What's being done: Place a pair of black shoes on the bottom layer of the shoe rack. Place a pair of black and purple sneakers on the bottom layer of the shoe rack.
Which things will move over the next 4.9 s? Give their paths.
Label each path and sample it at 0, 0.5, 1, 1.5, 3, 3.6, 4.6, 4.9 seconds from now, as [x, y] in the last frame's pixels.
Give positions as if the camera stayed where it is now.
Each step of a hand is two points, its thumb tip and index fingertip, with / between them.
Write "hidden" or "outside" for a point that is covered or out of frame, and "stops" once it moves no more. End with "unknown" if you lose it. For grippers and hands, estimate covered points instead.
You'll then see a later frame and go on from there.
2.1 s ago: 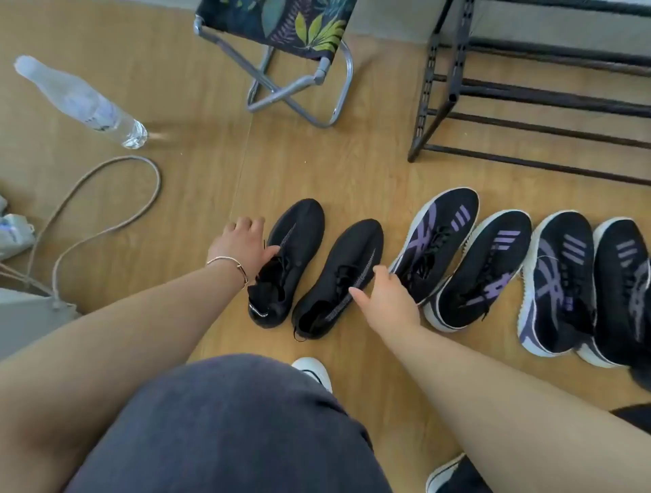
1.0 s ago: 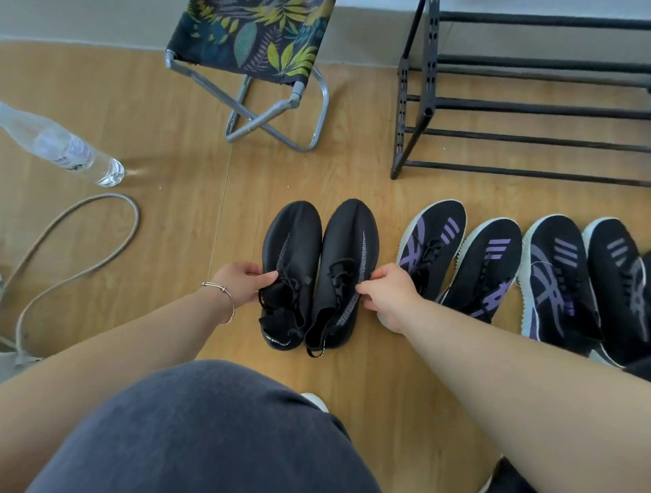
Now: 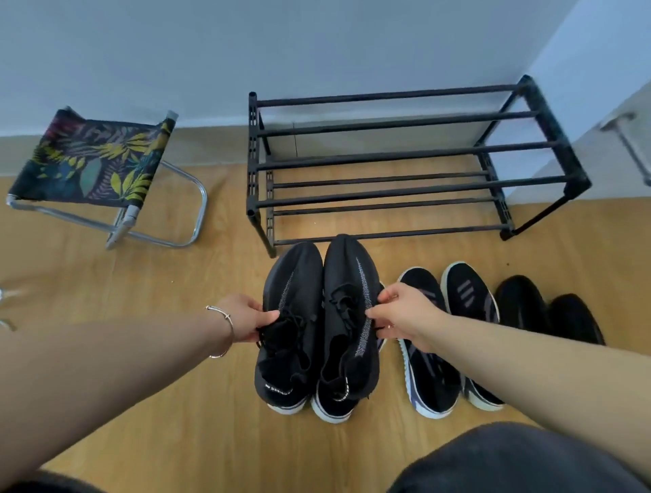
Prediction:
black knit shoe: [290, 323] [310, 290] [342, 250] [322, 202] [313, 194] stops
black knit shoe: [350, 316] [363, 282] [393, 244] [368, 199] [354, 191] stops
black and purple sneaker: [287, 405] [287, 405] [287, 405] [287, 405] [287, 405] [287, 405] [287, 405] [307, 333]
black and purple sneaker: [334, 407] [334, 407] [334, 407] [334, 407] [334, 407] [334, 407] [334, 407] [350, 347]
left hand: [278, 310]/[267, 322] [293, 285]/[286, 302] [327, 252]/[326, 259] [310, 197]/[310, 211] [302, 192]/[294, 188] [330, 218]/[301, 196] [290, 338]/[269, 317] [290, 346]/[278, 334]
right hand: [369, 315]/[376, 302] [380, 283]/[385, 272] [412, 246]/[415, 235] [385, 197]/[383, 191] [362, 194]/[368, 185] [389, 219]/[404, 202] [361, 359]/[378, 378] [354, 366]/[368, 372]

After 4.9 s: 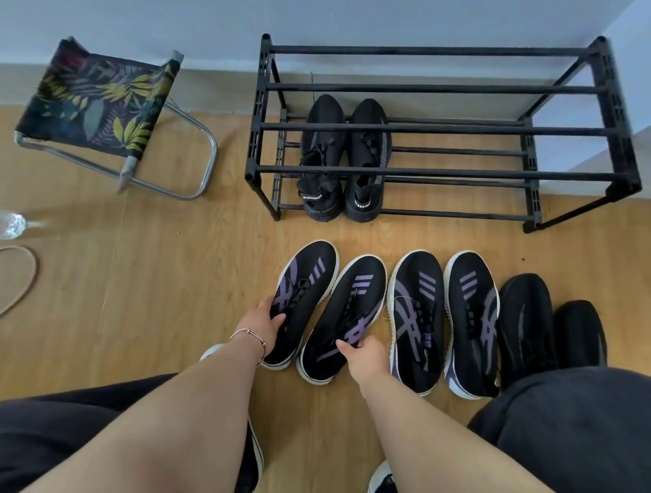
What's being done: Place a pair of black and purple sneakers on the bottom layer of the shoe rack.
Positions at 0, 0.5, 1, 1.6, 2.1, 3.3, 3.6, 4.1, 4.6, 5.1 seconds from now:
black and purple sneaker: [300, 301] [302, 307] [341, 292] [409, 244] [429, 206] [432, 189] [435, 172] [433, 166] [435, 164] [437, 152]
black and purple sneaker: [344, 317] [352, 313] [393, 299] [465, 246] [481, 208] [486, 189] [491, 168] [492, 166] [497, 165] [499, 163]
left hand: [280, 313]/[271, 298] [286, 321]/[276, 312] [322, 305]/[315, 296] [393, 260]/[382, 253] [419, 215]/[406, 210] [427, 232]/[420, 205] [434, 209]/[422, 186] [436, 201]/[422, 181] [448, 216]/[428, 184] [424, 294]/[413, 251]
right hand: [339, 340]/[352, 346] [345, 336]/[356, 335] [393, 327]/[398, 326] [473, 263]/[479, 262] [497, 221]/[493, 221] [495, 235]/[506, 215] [509, 211]/[519, 200] [512, 212]/[520, 203] [505, 215]/[519, 203] [491, 306]/[516, 284]

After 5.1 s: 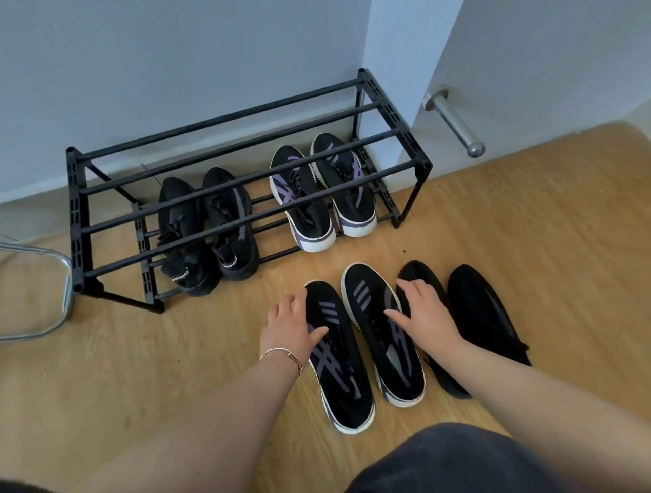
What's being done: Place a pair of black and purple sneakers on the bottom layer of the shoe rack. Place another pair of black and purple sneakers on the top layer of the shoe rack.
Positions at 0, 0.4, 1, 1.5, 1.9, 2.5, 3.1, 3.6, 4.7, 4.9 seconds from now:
black and grey-purple sneaker: [337, 356] [337, 356] [330, 354] [344, 339] [353, 304] [268, 198] [142, 200] [126, 199] [122, 196] [118, 206]
black and grey-purple sneaker: [382, 333] [382, 333] [377, 340] [401, 334] [422, 294] [343, 182] [213, 179] [189, 173] [190, 176] [186, 180]
left hand: [325, 324]/[301, 287] [321, 377]/[292, 358] [327, 388]/[307, 360] [332, 372]/[317, 341] [337, 348]/[321, 311] [252, 243]/[236, 213] [126, 232]/[114, 210] [104, 222]/[94, 208] [91, 217]/[78, 198] [80, 197]/[56, 169]
right hand: [387, 308]/[401, 278] [401, 353]/[409, 337] [395, 367]/[402, 355] [417, 368]/[426, 354] [442, 334]/[451, 318] [365, 227]/[377, 211] [223, 196]/[239, 182] [197, 188]/[208, 170] [192, 187]/[219, 161] [215, 175]/[245, 139]

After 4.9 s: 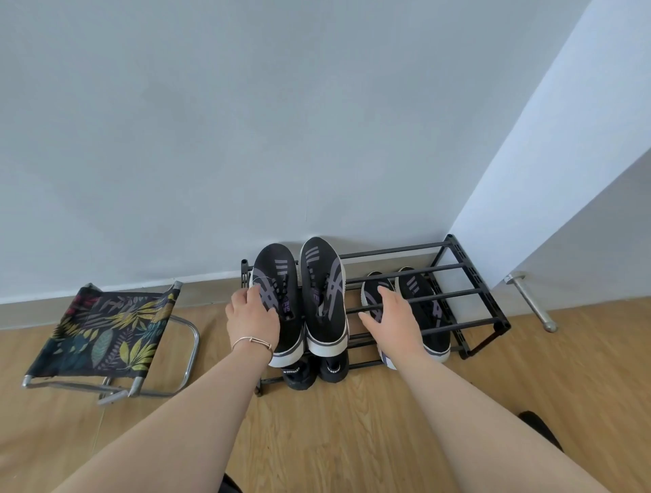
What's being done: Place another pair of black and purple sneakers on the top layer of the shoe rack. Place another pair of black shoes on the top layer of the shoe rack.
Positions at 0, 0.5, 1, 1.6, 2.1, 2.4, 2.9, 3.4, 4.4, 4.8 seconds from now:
black lace-up shoe: [495, 472] [495, 472] [495, 472] [495, 472] [492, 467] [483, 461] [474, 453] [476, 435] [421, 330] [406, 299]
black lace-up shoe: [539, 428] [539, 428] [539, 428] [539, 428] outside outside outside outside [528, 353] [480, 303]
left hand: [269, 309]/[255, 286] [363, 309]/[337, 270] [425, 361]/[420, 318] [466, 428]/[463, 387] [510, 484]/[474, 462] [489, 481]/[478, 467] [485, 480]/[469, 454] [483, 463]/[469, 436] [424, 352]/[409, 334] [406, 316]/[406, 308]
right hand: [362, 312]/[380, 288] [406, 313]/[424, 281] [486, 372]/[497, 339] [568, 450]/[579, 449] [580, 485]/outside outside outside outside [512, 349]/[503, 346] [480, 297]/[473, 301]

